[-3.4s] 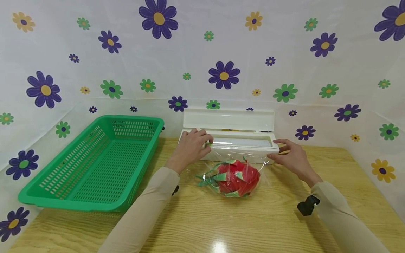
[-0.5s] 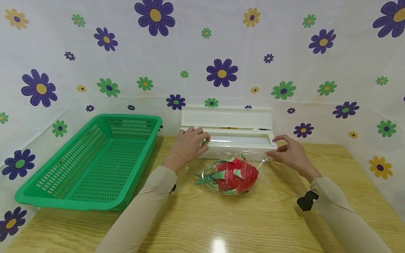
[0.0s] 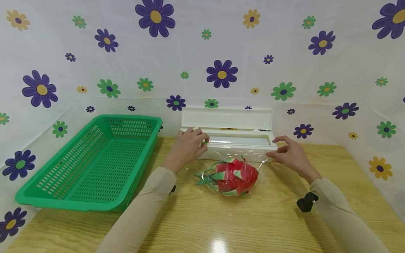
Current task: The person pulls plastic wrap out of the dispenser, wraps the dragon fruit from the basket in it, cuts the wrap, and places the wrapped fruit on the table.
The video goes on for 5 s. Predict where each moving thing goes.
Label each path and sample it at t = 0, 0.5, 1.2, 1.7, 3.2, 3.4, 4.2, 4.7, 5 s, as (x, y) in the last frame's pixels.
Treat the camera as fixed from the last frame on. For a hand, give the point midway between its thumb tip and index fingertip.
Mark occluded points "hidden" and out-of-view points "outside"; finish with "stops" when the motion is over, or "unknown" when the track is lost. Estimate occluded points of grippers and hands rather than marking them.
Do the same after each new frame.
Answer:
left hand: (200, 142) (198, 142) (197, 142) (197, 142) (188, 141) (186, 141) (185, 139) stops

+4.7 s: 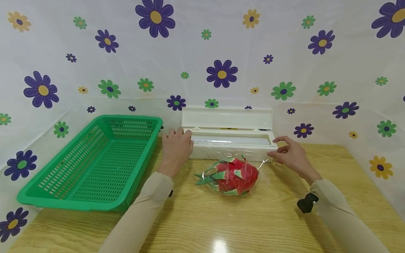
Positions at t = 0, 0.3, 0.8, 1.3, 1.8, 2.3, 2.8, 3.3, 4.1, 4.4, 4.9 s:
clear plastic wrap sheet: (234, 164) (234, 164) (234, 164) (234, 164) (232, 169) (231, 169) (228, 170) (229, 172) (232, 175) stops
left hand: (184, 138) (183, 138) (185, 141) (191, 149) (195, 148) (196, 149) (195, 147) (197, 148) (210, 177) (212, 182) (206, 185)
right hand: (261, 146) (260, 146) (260, 146) (260, 146) (263, 145) (249, 153) (224, 172) (217, 174) (216, 172) stops

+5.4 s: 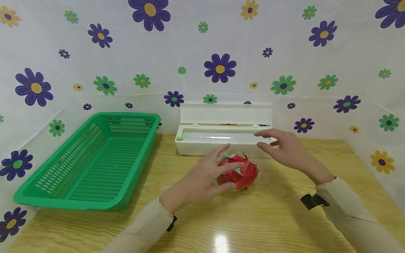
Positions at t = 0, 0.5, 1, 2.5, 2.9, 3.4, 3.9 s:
clear plastic wrap sheet: (237, 170) (238, 171) (240, 171) (234, 172) (232, 177) (230, 173) (230, 172)
left hand: (230, 172) (235, 159) (239, 155) (237, 156) (235, 155) (207, 158) (190, 170)
right hand: (247, 141) (250, 153) (252, 157) (244, 160) (241, 169) (243, 169) (244, 165)

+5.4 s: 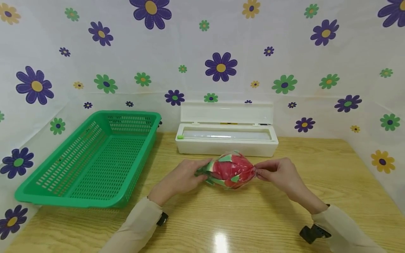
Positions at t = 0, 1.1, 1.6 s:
left hand: (204, 165) (209, 158) (207, 163)

